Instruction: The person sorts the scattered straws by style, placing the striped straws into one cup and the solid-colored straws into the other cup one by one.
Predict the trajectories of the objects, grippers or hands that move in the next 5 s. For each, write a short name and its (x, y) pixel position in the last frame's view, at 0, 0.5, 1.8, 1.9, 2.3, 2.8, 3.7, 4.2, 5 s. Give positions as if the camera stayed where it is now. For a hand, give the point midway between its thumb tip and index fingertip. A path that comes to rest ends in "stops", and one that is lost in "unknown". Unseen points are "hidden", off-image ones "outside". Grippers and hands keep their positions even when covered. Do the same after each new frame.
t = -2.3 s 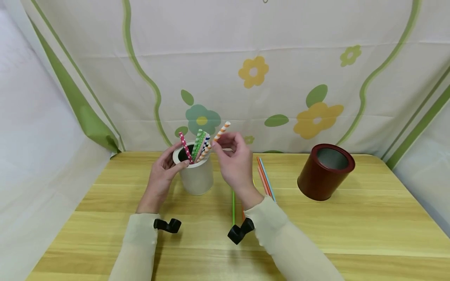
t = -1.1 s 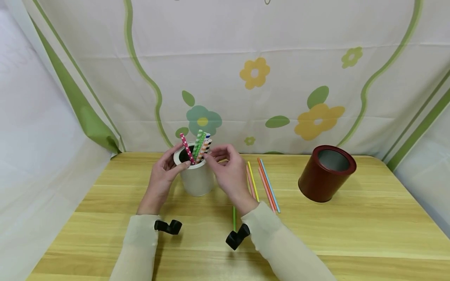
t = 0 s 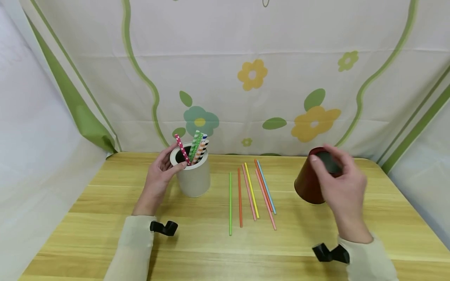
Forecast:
solid green straw: (231, 204) (231, 204) (231, 204) (231, 204) (231, 204) (231, 204) (230, 202) (243, 193) (270, 156)
left hand: (179, 153) (179, 153) (165, 145) (164, 144) (231, 175) (232, 191) (233, 191) (242, 179) (264, 150)
right hand: (319, 151) (334, 161) (337, 165) stops

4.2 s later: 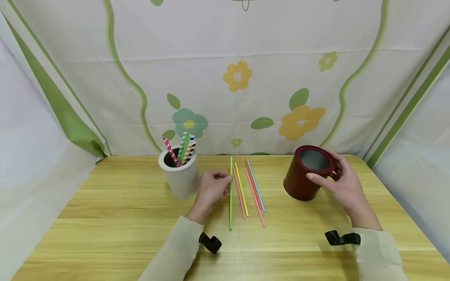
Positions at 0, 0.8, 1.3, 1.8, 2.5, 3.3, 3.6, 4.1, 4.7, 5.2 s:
solid green straw: (231, 193) (255, 155) (279, 136) (293, 141) (297, 152) (299, 154) (300, 154) (302, 157) stops
left hand: (231, 179) (250, 149) (275, 130) (291, 135) (298, 150) (301, 152) (304, 153) stops

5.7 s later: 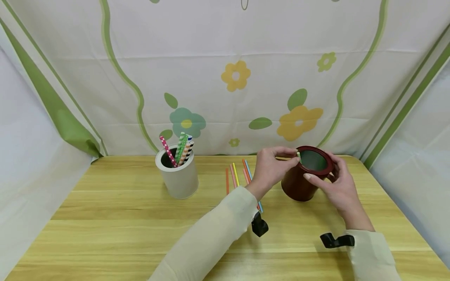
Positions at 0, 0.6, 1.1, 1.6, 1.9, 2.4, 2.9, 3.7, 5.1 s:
solid orange straw: (228, 181) (228, 181) (228, 181) (228, 181) (228, 181) (229, 197) (229, 197) (227, 196) (243, 176)
left hand: (302, 156) (288, 155) (259, 160) (235, 173) (231, 177) (228, 180) (230, 180) (230, 180) (239, 154)

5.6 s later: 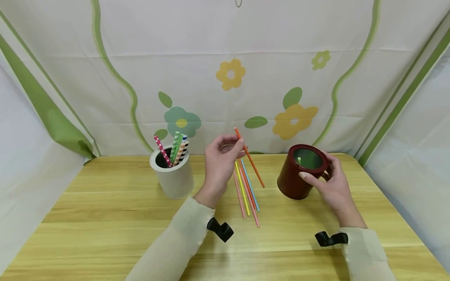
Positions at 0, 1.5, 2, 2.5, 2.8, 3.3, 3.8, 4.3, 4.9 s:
solid orange straw: (250, 158) (287, 148) (293, 155) (294, 156) (295, 157) (297, 159) (297, 160) (296, 159) (295, 157)
left hand: (242, 140) (282, 138) (292, 150) (295, 153) (297, 154) (299, 158) (299, 158) (298, 157) (290, 157)

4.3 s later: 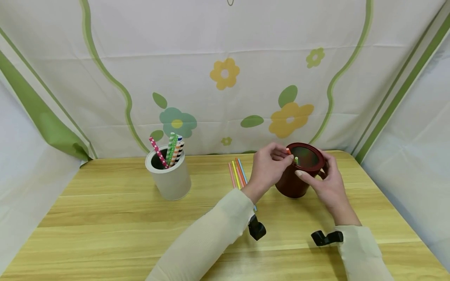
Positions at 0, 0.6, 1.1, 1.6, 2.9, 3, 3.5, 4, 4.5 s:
solid pink straw: (231, 176) (231, 176) (231, 176) (231, 176) (234, 190) (233, 191) (228, 192) (230, 191) (233, 187)
left hand: (294, 156) (286, 156) (264, 161) (236, 168) (231, 177) (231, 177) (231, 178) (230, 175) (230, 169)

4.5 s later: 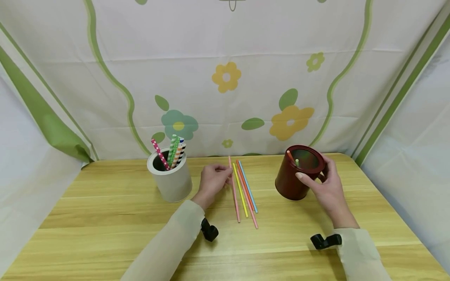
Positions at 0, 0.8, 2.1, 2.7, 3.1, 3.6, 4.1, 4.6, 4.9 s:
solid pink straw: (234, 189) (243, 178) (253, 165) (261, 154) (272, 145) (284, 150) (294, 157) (298, 160) (298, 160)
left hand: (231, 171) (239, 162) (243, 151) (248, 140) (253, 134) (268, 145) (282, 155) (287, 159) (290, 159)

